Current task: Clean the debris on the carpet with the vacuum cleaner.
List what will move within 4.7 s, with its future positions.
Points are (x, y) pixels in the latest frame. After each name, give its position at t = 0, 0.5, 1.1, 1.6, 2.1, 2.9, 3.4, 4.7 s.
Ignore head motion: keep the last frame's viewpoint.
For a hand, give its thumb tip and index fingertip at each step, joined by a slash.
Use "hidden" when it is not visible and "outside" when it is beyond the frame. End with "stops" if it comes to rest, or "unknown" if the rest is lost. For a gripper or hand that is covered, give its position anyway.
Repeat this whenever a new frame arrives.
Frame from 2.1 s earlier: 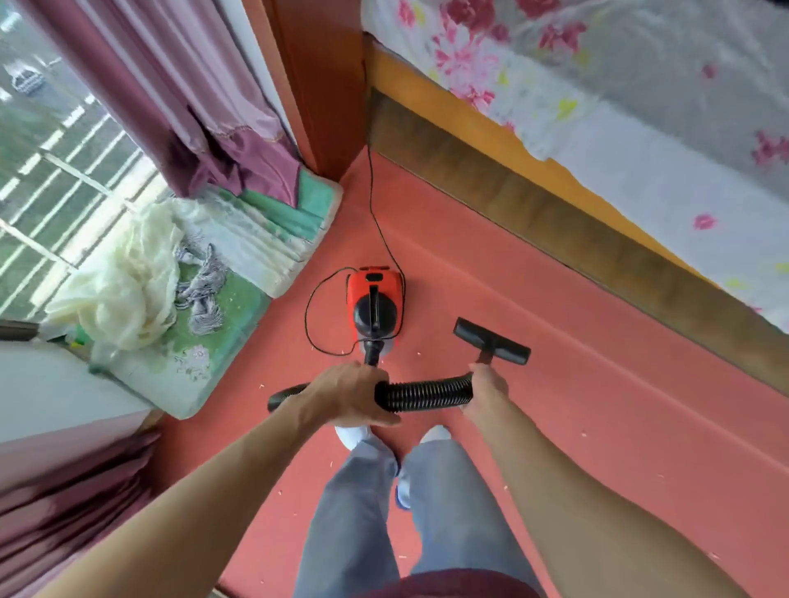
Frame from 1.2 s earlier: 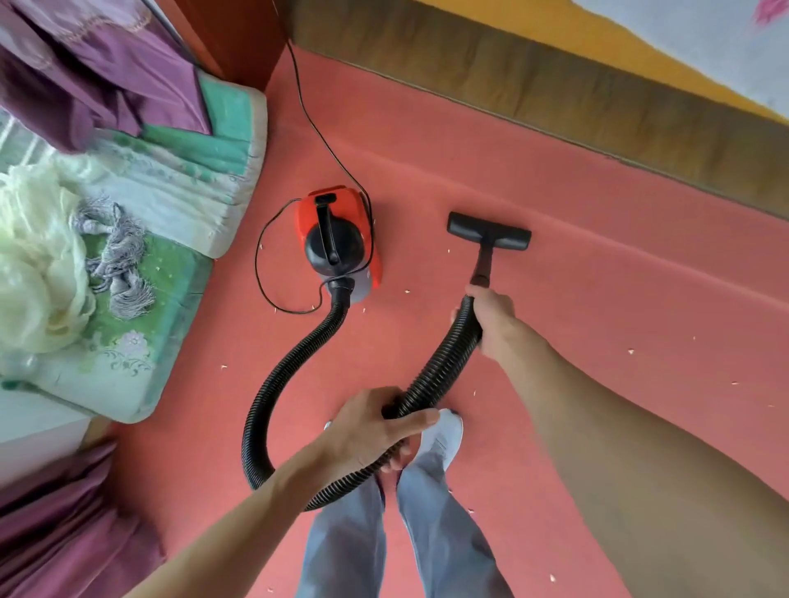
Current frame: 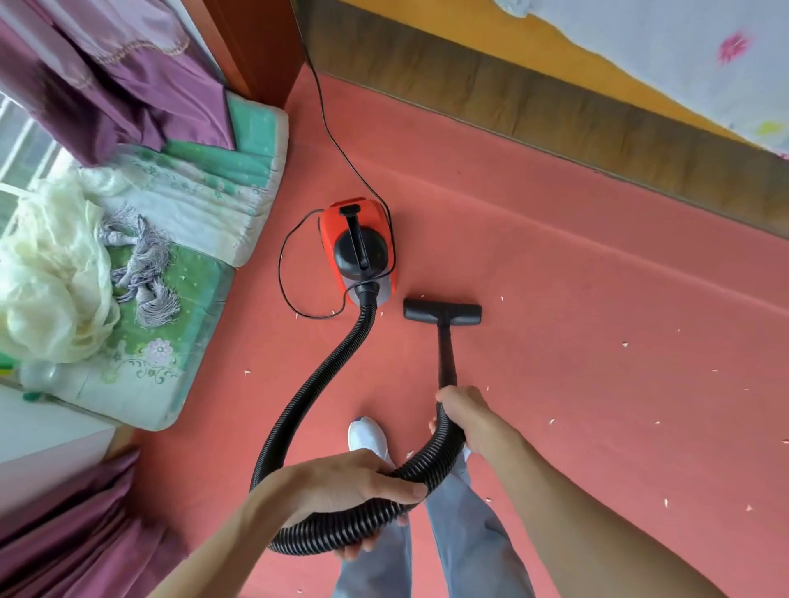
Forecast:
black vacuum hose with wand and floor nozzle: (448, 439) (473, 402) (519, 406) (507, 399) (472, 405) (508, 404) (657, 435) (577, 437)
left hand: (430, 493)/(403, 516) (452, 442)/(425, 469) (509, 471)/(486, 493) (501, 462)/(482, 492) (452, 472)/(434, 496) (495, 458)/(471, 482) (652, 481)/(622, 509) (565, 520)/(534, 514)
right hand: (439, 402)/(437, 407) (472, 368)/(467, 369) (490, 370)/(488, 377) (481, 358)/(478, 365) (465, 380)/(460, 391) (488, 370)/(482, 380) (620, 409)/(614, 418) (563, 409)/(547, 420)

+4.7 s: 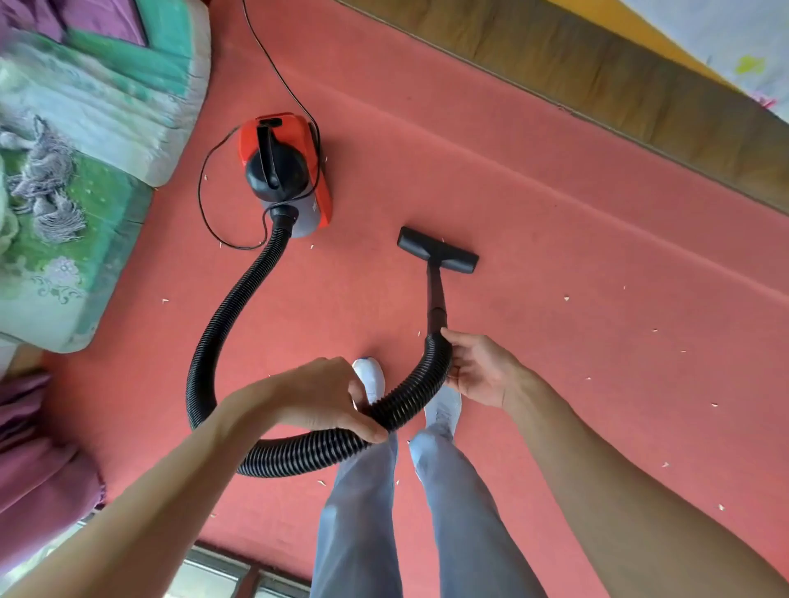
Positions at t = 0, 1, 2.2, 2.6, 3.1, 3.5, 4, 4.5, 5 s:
black vacuum hose with wand and floor nozzle: (435, 360) (438, 337) (407, 292) (350, 290) (325, 313) (177, 406) (247, 342) (272, 371) (383, 386)
left hand: (385, 436)/(360, 430) (413, 378)/(379, 386) (388, 284)/(329, 275) (310, 254)/(268, 247) (259, 306)/(220, 306) (13, 422)/(17, 363) (175, 329)/(133, 300) (211, 345)/(184, 327) (345, 378)/(308, 361)
right hand: (436, 334)/(424, 348) (442, 310)/(431, 315) (418, 286)/(408, 286) (369, 291)/(354, 286) (364, 298)/(352, 297) (248, 393)/(240, 382) (303, 344)/(289, 336) (324, 378)/(307, 362) (413, 385)/(402, 376)

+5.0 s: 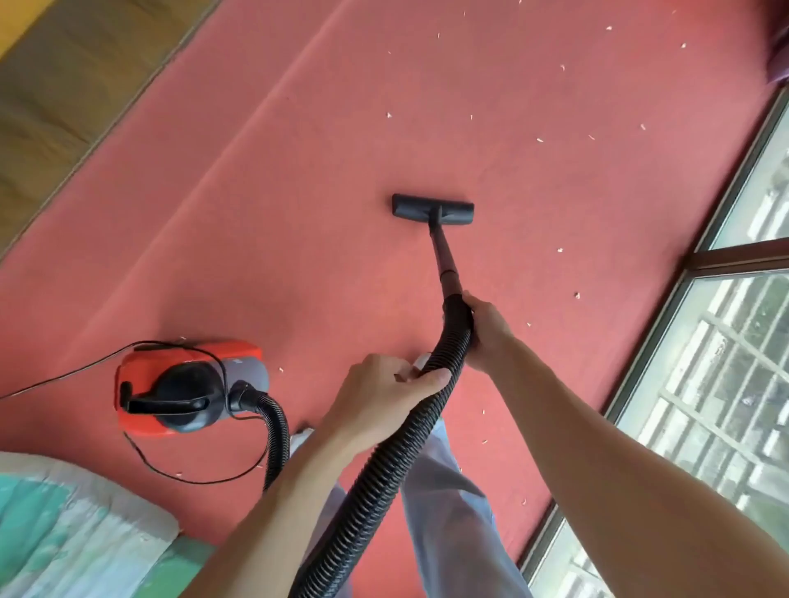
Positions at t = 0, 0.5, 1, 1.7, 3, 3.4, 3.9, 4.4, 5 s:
black vacuum hose with wand and floor nozzle: (456, 328) (504, 250) (506, 257) (510, 391) (499, 469) (500, 480) outside outside outside
left hand: (449, 371)/(421, 405) (509, 258)/(488, 295) (513, 259)/(492, 296) (509, 417)/(468, 436) (505, 531)/(464, 530) (504, 572)/(480, 565) outside outside outside
right hand: (456, 296)/(445, 306) (492, 231)/(480, 240) (499, 239)/(480, 257) (501, 361)/(486, 365) (506, 426)/(482, 420) (498, 432)/(476, 430) (426, 533)/(409, 544) (400, 542)/(384, 561) (384, 531)/(368, 539)

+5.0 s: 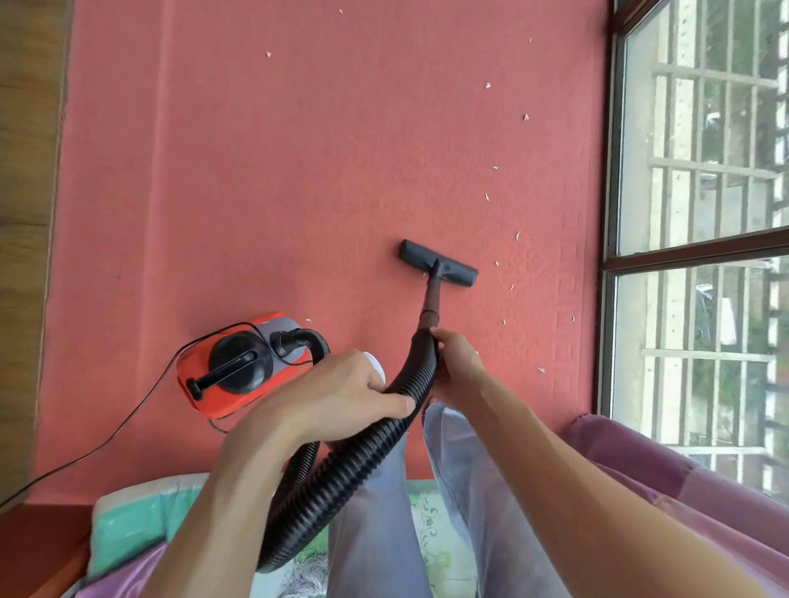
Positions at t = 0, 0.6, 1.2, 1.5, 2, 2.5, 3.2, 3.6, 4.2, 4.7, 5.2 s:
black vacuum hose with wand and floor nozzle: (422, 358) (427, 359) (439, 413) (425, 428) (452, 418) (412, 417) (497, 432) (521, 427) (546, 427) (584, 351) (606, 392)
left hand: (413, 400)/(367, 417) (414, 397)/(382, 409) (421, 446)/(389, 458) (400, 464)/(391, 472) (428, 446)/(392, 445) (402, 450)/(354, 437) (487, 469)/(467, 477) (522, 454)/(495, 454) (552, 449)/(548, 456) (602, 373)/(588, 377) (624, 451)/(591, 447)
right hand: (424, 333)/(415, 347) (428, 335)/(417, 344) (435, 398)/(427, 404) (420, 415)/(404, 414) (445, 403)/(438, 405) (412, 402)/(397, 397) (494, 415)/(486, 415) (523, 414)/(512, 411) (533, 417)/(522, 412) (578, 345)/(566, 341) (587, 379)/(565, 376)

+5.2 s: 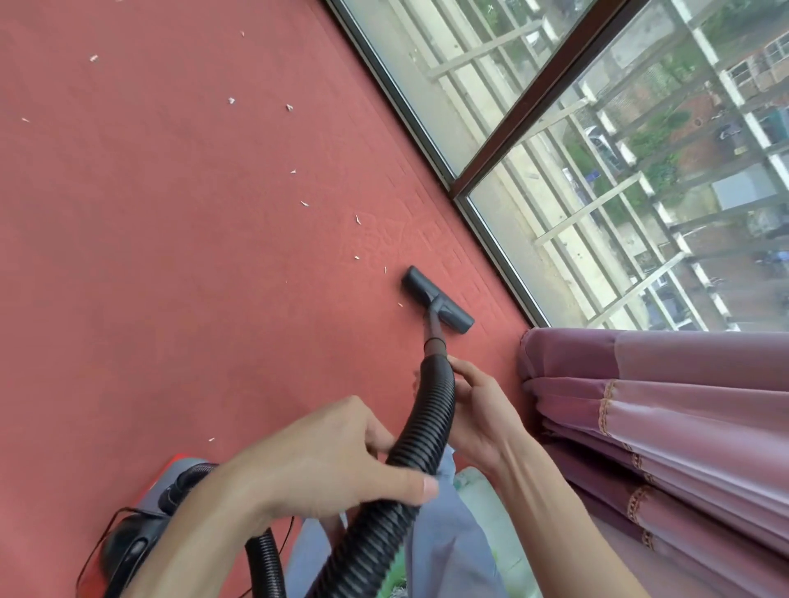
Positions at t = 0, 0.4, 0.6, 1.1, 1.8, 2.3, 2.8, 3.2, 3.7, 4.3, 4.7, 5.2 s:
black vacuum hose with wand and floor nozzle: (435, 382) (405, 430) (381, 420) (359, 428) (378, 373) (398, 344) (407, 360) (391, 346) (387, 292) (341, 248) (273, 216) (217, 171)
left hand: (440, 485)/(408, 502) (412, 584)/outside (383, 554)/(362, 582) (345, 582)/outside (411, 493)/(398, 514) (413, 451)/(413, 473) (441, 466)/(432, 489) (428, 448)/(428, 470) (411, 362)/(416, 398) (352, 293)/(379, 345) (251, 247)/(285, 305) (179, 201)/(212, 237)
right hand: (436, 360)/(416, 370) (404, 399)/(387, 416) (385, 386)/(374, 400) (367, 393)/(363, 406) (371, 345)/(361, 362) (393, 320)/(383, 335) (399, 335)/(390, 353) (383, 323)/(375, 341) (375, 271)/(371, 295) (332, 232)/(328, 252) (280, 201)/(280, 225) (239, 158)/(243, 184)

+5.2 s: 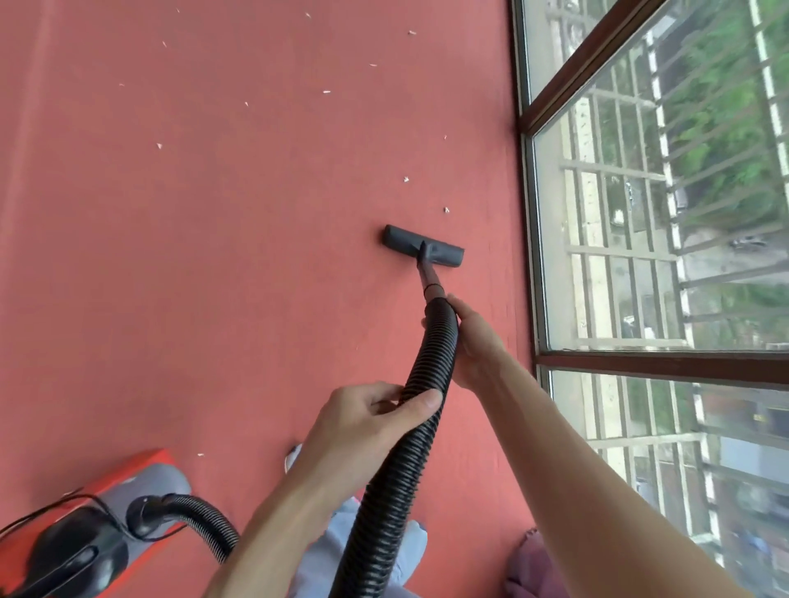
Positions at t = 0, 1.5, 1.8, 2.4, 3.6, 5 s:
black vacuum hose with wand and floor nozzle: (440, 324) (461, 170) (519, 171) (539, 161) outside outside
left hand: (440, 389)/(434, 420) (482, 208)/(482, 206) (550, 244)/(540, 230) (560, 201)/(560, 198) outside outside
right hand: (442, 296)/(426, 313) (452, 161)/(439, 191) (504, 178)/(485, 196) (523, 160)/(504, 179) outside/(420, 6) outside

